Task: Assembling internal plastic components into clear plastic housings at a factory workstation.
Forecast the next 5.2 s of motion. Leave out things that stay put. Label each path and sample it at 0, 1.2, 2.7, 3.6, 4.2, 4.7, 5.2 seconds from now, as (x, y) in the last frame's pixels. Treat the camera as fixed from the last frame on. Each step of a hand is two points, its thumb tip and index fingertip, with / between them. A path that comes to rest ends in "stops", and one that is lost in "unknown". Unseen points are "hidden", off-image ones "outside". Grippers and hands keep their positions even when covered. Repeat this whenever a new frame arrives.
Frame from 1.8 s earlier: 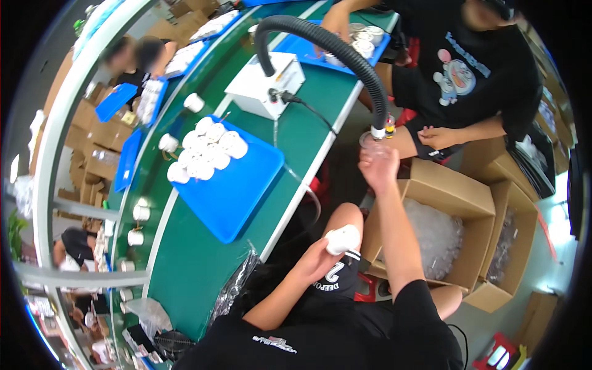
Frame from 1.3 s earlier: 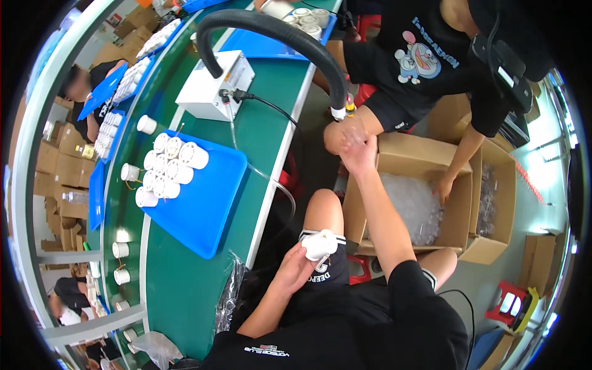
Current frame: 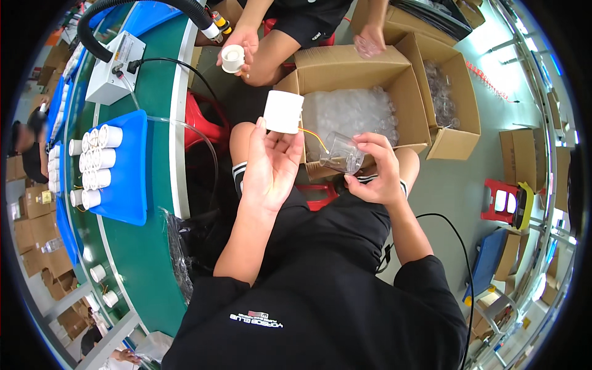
white cylindrical component with wire: (283, 112) (329, 174) (337, 189) (333, 205) (337, 207) (328, 208) (330, 208)
clear plastic housing: (342, 154) (365, 173) (340, 189) (335, 205) (339, 207) (330, 208) (332, 209)
left hand: (258, 120)/(283, 117) (299, 155)/(322, 163) (318, 194)/(321, 172) (317, 223)/(320, 182) (318, 231)/(317, 174) (312, 233)/(312, 182) (314, 227)/(317, 180)
right hand: (351, 174)/(361, 146) (386, 179)/(382, 184) (360, 215)/(359, 165) (347, 226)/(351, 181) (348, 231)/(352, 181) (345, 235)/(349, 183) (343, 227)/(353, 188)

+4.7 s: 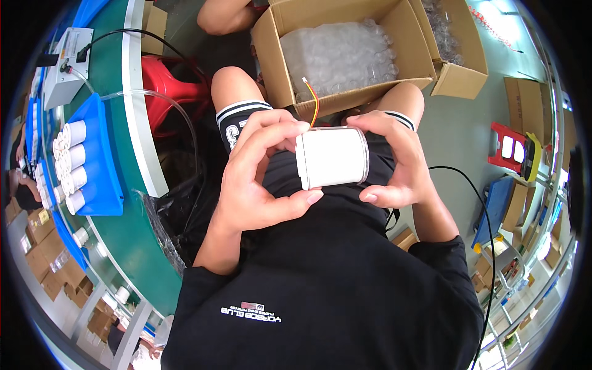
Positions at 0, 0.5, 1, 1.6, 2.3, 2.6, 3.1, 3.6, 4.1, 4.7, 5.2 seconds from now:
white cylindrical component with wire: (331, 157) (334, 158) (332, 152) (329, 167) (313, 196) (309, 188) (295, 169) (265, 158) (211, 49) (191, 27) (189, 16)
clear plastic housing: (335, 157) (338, 158) (336, 152) (332, 166) (322, 195) (319, 187) (319, 164) (333, 103) (304, 82) (248, 47) (213, 18)
left hand: (314, 192)/(305, 124) (316, 185)/(313, 121) (314, 181)/(308, 117) (311, 197)/(307, 139) (299, 218)/(296, 175) (294, 209)/(291, 165) (282, 192)/(275, 145) (245, 167)/(256, 127) (202, 55)/(199, 54) (192, 32)/(181, 37) (190, 21)/(178, 25)
right hand: (357, 191)/(357, 121) (353, 180)/(364, 128) (359, 181)/(363, 117) (349, 193)/(348, 136) (339, 217)/(334, 173) (335, 207)/(329, 164) (336, 170)/(324, 141) (360, 89)/(329, 96) (317, 71)/(310, 68) (260, 55)/(245, 26) (228, 25)/outside

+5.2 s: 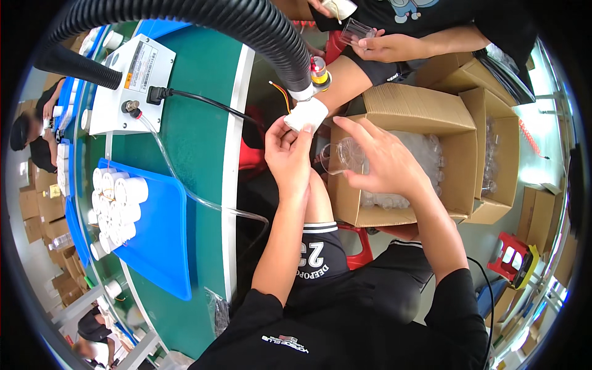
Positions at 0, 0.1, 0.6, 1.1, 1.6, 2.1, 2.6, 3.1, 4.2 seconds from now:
white cylindrical component with wire: (306, 116) (305, 116) (326, 146) (384, 313) (396, 321) (398, 327) (392, 323) (391, 328) (387, 326)
clear plastic housing: (342, 156) (340, 153) (385, 196) (443, 290) (421, 314) (400, 327) (394, 323) (394, 329) (389, 327)
left hand: (308, 127)/(288, 117) (307, 127)/(287, 118) (321, 160)/(306, 141) (365, 319)/(390, 294) (378, 330)/(404, 303) (375, 338)/(397, 315) (369, 333)/(390, 311) (367, 339)/(389, 324) (367, 339)/(384, 324)
right hand: (353, 172)/(343, 119) (351, 167)/(338, 113) (390, 209)/(391, 163) (458, 302)/(462, 261) (423, 329)/(435, 295) (396, 338)/(422, 321) (393, 331)/(414, 317) (392, 336)/(411, 325) (394, 338)/(407, 306)

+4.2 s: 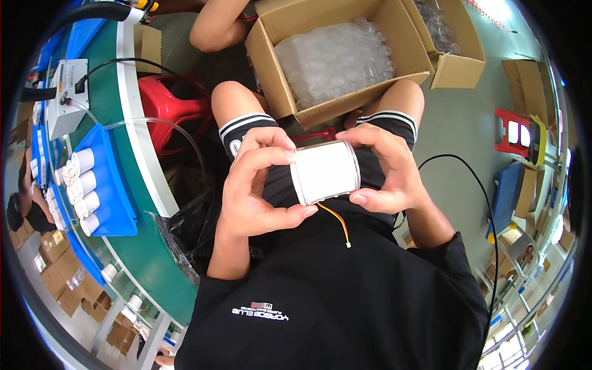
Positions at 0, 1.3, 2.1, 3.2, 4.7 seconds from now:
white cylindrical component with wire: (324, 172) (325, 166) (326, 170) (336, 183) (101, 266)
clear plastic housing: (327, 172) (328, 166) (329, 170) (339, 182) (101, 265)
left hand: (310, 207)/(294, 155) (310, 196)/(301, 137) (310, 198)/(300, 142) (317, 221)/(308, 155) (101, 267)/(96, 268)
right hand: (356, 198)/(342, 135) (351, 192)/(344, 126) (350, 195)/(347, 135) (353, 213)/(353, 147) (294, 137)/(279, 104)

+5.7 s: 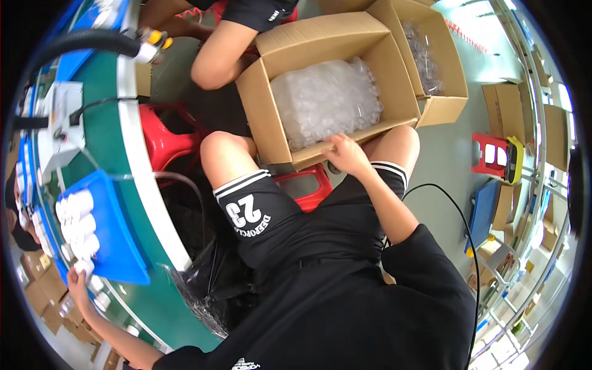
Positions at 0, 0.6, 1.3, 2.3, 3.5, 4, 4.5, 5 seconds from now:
white cylindrical component with wire: (84, 267) (71, 248) (189, 59) (174, 67) (233, 196) (222, 186) (269, 178) (304, 199)
clear plastic housing: hidden hidden hidden (330, 100) (207, 58) (189, 88) (319, 159) (341, 178)
left hand: (80, 271)/(74, 264) (69, 271)/(52, 257) (175, 72)/(181, 74) (166, 81)/(181, 70) (214, 208)/(233, 183) (211, 198)/(216, 176) (247, 186)/(245, 159) (266, 197)/(281, 173)
right hand: (325, 150)/(328, 139) (338, 138)/(336, 129) (343, 134)/(346, 119) (336, 98)/(335, 95) (217, 50)/(197, 64) (209, 68)/(194, 86) (341, 143)/(320, 143) (369, 180)/(342, 154)

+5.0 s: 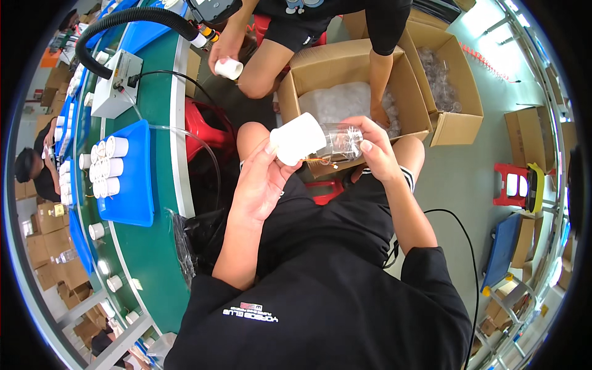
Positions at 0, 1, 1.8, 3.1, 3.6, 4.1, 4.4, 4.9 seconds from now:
white cylindrical component with wire: (298, 139) (311, 162) (314, 164) (322, 172) (302, 171) (308, 142) (315, 135) (324, 131)
clear plastic housing: (338, 142) (318, 160) (317, 164) (326, 171) (346, 164) (448, 76) hidden hidden
left hand: (270, 142)/(287, 131) (290, 152)/(303, 159) (291, 154)/(306, 166) (310, 182)/(305, 159) (284, 177)/(288, 157) (294, 143)/(293, 133) (306, 135)/(302, 129) (319, 135)/(312, 126)
right hand: (360, 141)/(340, 125) (326, 152)/(327, 153) (324, 151)/(329, 160) (331, 183)/(333, 149) (355, 175)/(356, 148) (440, 98)/(424, 100) (390, 109)/(398, 102) (389, 107)/(388, 101)

